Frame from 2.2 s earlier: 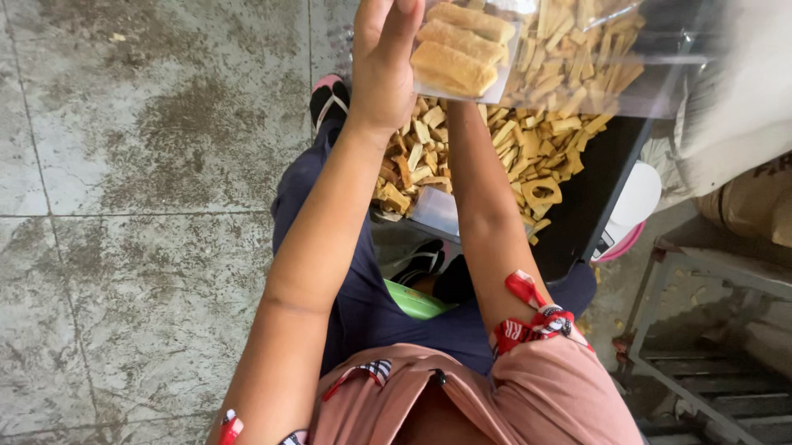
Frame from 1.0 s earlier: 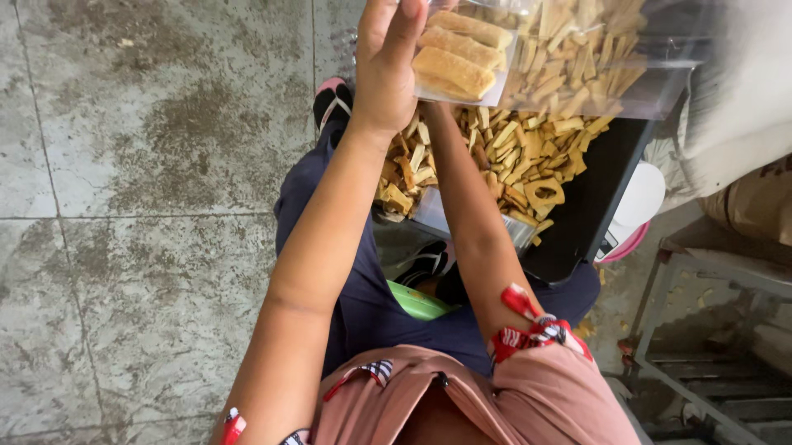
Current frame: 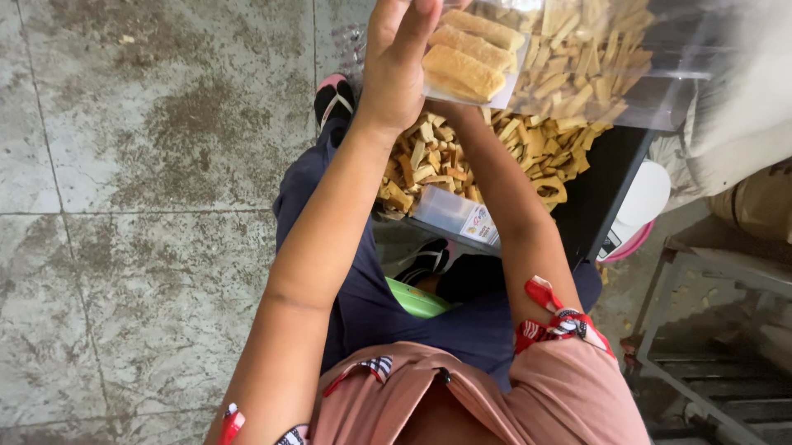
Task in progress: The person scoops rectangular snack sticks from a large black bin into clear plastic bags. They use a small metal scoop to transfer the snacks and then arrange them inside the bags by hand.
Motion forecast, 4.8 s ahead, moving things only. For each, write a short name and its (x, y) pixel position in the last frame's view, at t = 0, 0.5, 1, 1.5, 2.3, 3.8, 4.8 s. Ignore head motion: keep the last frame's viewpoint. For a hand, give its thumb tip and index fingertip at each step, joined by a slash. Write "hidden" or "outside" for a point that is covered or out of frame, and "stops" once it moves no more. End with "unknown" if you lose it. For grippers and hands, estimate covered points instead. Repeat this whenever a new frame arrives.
clear plastic bag of snack sticks: (544, 62) (549, 64) (552, 91) (582, 157) (579, 271) (601, 340) (620, 395)
large handful of snack sticks: hidden hidden hidden (670, 229) (572, 303) (574, 363) (581, 392)
left hand: (418, 17)/outside (427, 9)/outside (439, 25)/outside (504, 99)/(543, 69) (507, 215)/(554, 169) (499, 315)/(551, 221) (510, 367)/(570, 263)
right hand: (398, 73)/(408, 39) (413, 94)/(425, 45) (460, 110)/(459, 91) (657, 237)/(661, 193) (549, 312)/(597, 272) (621, 353)/(602, 353) (612, 366)/(629, 369)

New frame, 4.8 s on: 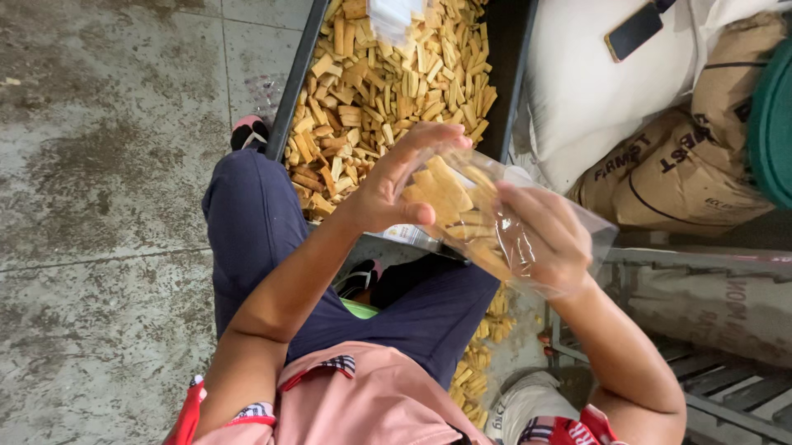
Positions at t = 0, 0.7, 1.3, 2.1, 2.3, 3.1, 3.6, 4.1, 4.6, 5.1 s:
clear plastic bag of snack sticks: (505, 216) (495, 203) (483, 199) (465, 211) (468, 218) (466, 232) (457, 220) (471, 206) (476, 192) (471, 186)
large handful of snack sticks: (483, 229) (486, 221) (468, 223) (440, 219) (437, 226) hidden hidden hidden (463, 224) (457, 207)
left hand: (430, 221)/(451, 137) (427, 196)/(447, 130) (422, 174)/(443, 125) (406, 172)/(444, 134) (408, 180)/(446, 144) (411, 195)/(451, 147) (403, 188)/(438, 144) (408, 187)/(433, 131) (412, 178)/(424, 121) (402, 172)/(415, 123)
right hand: (497, 204)/(503, 191) (492, 197)/(503, 181) (481, 222)/(476, 203) (450, 244)/(442, 224) (448, 248)/(433, 224) (432, 262)/(420, 235) (414, 244)/(400, 222) (453, 228)/(470, 190) (482, 214)/(478, 197) (479, 212)/(471, 192)

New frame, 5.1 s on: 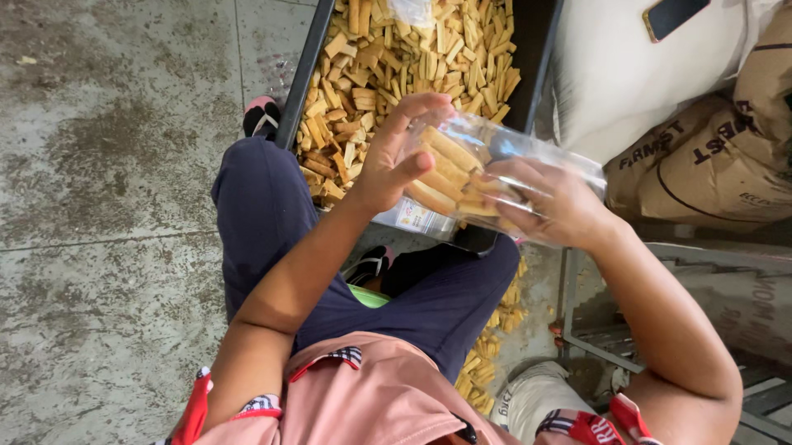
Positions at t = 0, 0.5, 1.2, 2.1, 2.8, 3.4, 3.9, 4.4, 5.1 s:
clear plastic bag of snack sticks: (497, 177) (494, 189) (488, 187) (494, 182) (474, 159) (486, 183) (482, 181) (486, 179) (490, 186)
large handful of snack sticks: (480, 198) (470, 213) hidden hidden (470, 185) (469, 201) (462, 205) (473, 195) (466, 205)
left hand: (428, 159)/(443, 107) (417, 161)/(444, 106) (419, 165)/(442, 111) (425, 171)/(439, 103) (388, 133)/(399, 67) (402, 150)/(422, 94) (405, 156)/(423, 93) (405, 157)/(418, 93) (421, 176)/(437, 110)
right hand: (503, 204)/(496, 182) (470, 232)/(457, 195) (468, 202)/(463, 162) (458, 213)/(456, 159) (499, 188)/(506, 171) (481, 197)/(496, 171) (474, 203)/(486, 175) (506, 186)/(505, 182) (472, 195)/(474, 162)

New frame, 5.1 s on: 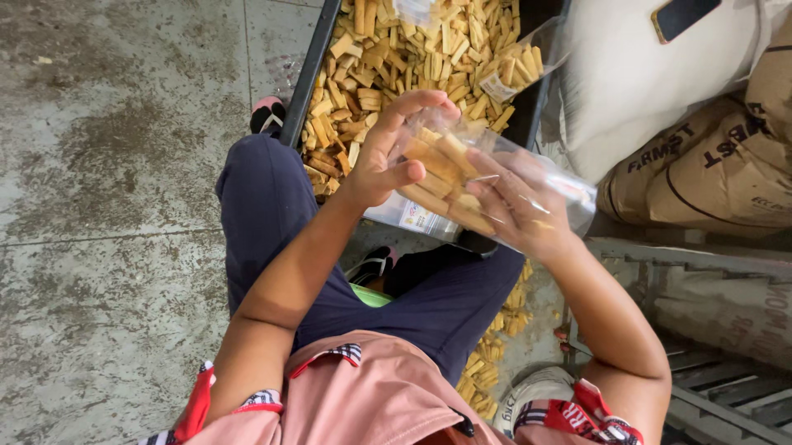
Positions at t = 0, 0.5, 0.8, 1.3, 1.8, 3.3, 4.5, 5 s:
clear plastic bag of snack sticks: (493, 182) (488, 178) (480, 166) (501, 181) (498, 183) (481, 174) (456, 65) (441, 38)
large handful of snack sticks: (468, 201) (466, 205) (467, 200) (487, 200) (478, 205) hidden hidden hidden
left hand: (423, 173)/(438, 105) (421, 161)/(432, 96) (404, 149)/(411, 82) (425, 169)/(436, 100) (444, 175)/(456, 114) (419, 132)/(438, 99) (350, 8)/(381, 9) outside
right hand: (474, 192)/(476, 158) (483, 187)/(473, 150) (496, 205)/(502, 180) (515, 181)/(520, 171) (503, 177)/(487, 158) (481, 224)/(494, 200) (511, 123)/(501, 90) (371, 104)/(371, 94)

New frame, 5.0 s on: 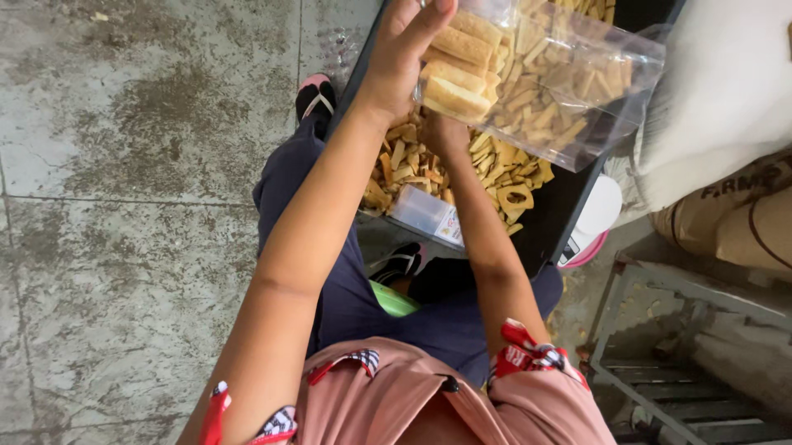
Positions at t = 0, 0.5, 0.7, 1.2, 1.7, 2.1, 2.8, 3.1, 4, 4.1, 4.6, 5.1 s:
clear plastic bag of snack sticks: (535, 80) (541, 94) (531, 116) (516, 173) (537, 98) (542, 116) (534, 147) (524, 180) (540, 173) (540, 173) (548, 179) (547, 159)
short golden snack piece: hidden hidden hidden (516, 163) (551, 198) hidden hidden hidden hidden hidden hidden hidden
few golden snack sticks: hidden hidden hidden hidden hidden hidden (551, 202) (530, 181) hidden hidden hidden hidden
left hand: (436, 19)/outside (439, 17)/outside (445, 39)/(482, 5) (480, 100)/(519, 66) (440, 27)/(466, 19) (460, 41)/(475, 34) (482, 77)/(512, 58) (494, 115)/(530, 90) (477, 118)/(516, 82) (476, 122)/(518, 86) (492, 151)/(531, 92) (496, 103)/(521, 70)
right hand: (428, 103)/(429, 91) (434, 97)/(437, 92) (519, 144)/(514, 140) (520, 179)/(526, 141) (571, 192)/(569, 174) (480, 181)/(483, 174) (568, 204)/(574, 183) (517, 199)/(515, 171) (548, 174)/(560, 156) (550, 168)/(561, 150) (560, 165)/(567, 151) (551, 157)/(534, 128)

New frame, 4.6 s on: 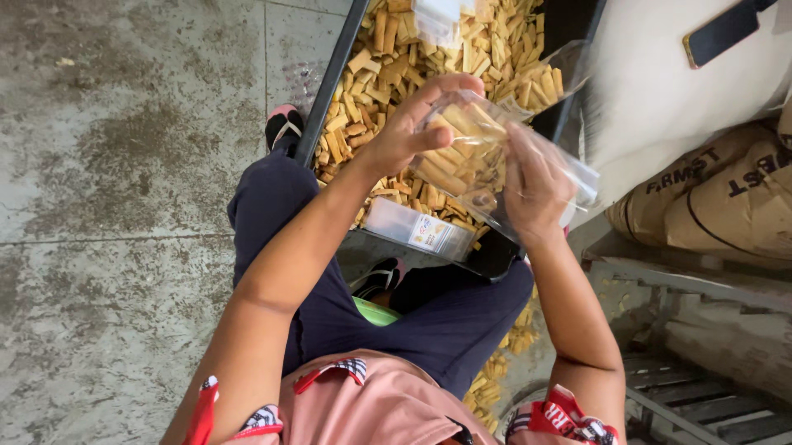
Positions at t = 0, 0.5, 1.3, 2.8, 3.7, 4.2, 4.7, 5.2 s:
clear plastic bag of snack sticks: (501, 161) (499, 144) (474, 50) (464, 30) (477, 153) (473, 183) (467, 156) (474, 155)
small handful of snack sticks: hidden hidden hidden hidden (485, 185) (489, 199) (472, 176) (475, 160)
left hand: (448, 137)/(476, 87) (446, 98)/(466, 71) (377, 12)/outside outside (433, 91)/(460, 71) (436, 115)/(485, 105) (410, 93)/(446, 76) (412, 96)/(447, 75)
right hand: (511, 149)/(515, 136) (503, 143)/(483, 118) (418, 114)/(428, 103) (379, 74)/(385, 59) (504, 176)/(486, 162) (456, 190)/(456, 177) (462, 207)/(486, 150) (502, 169)/(500, 153)

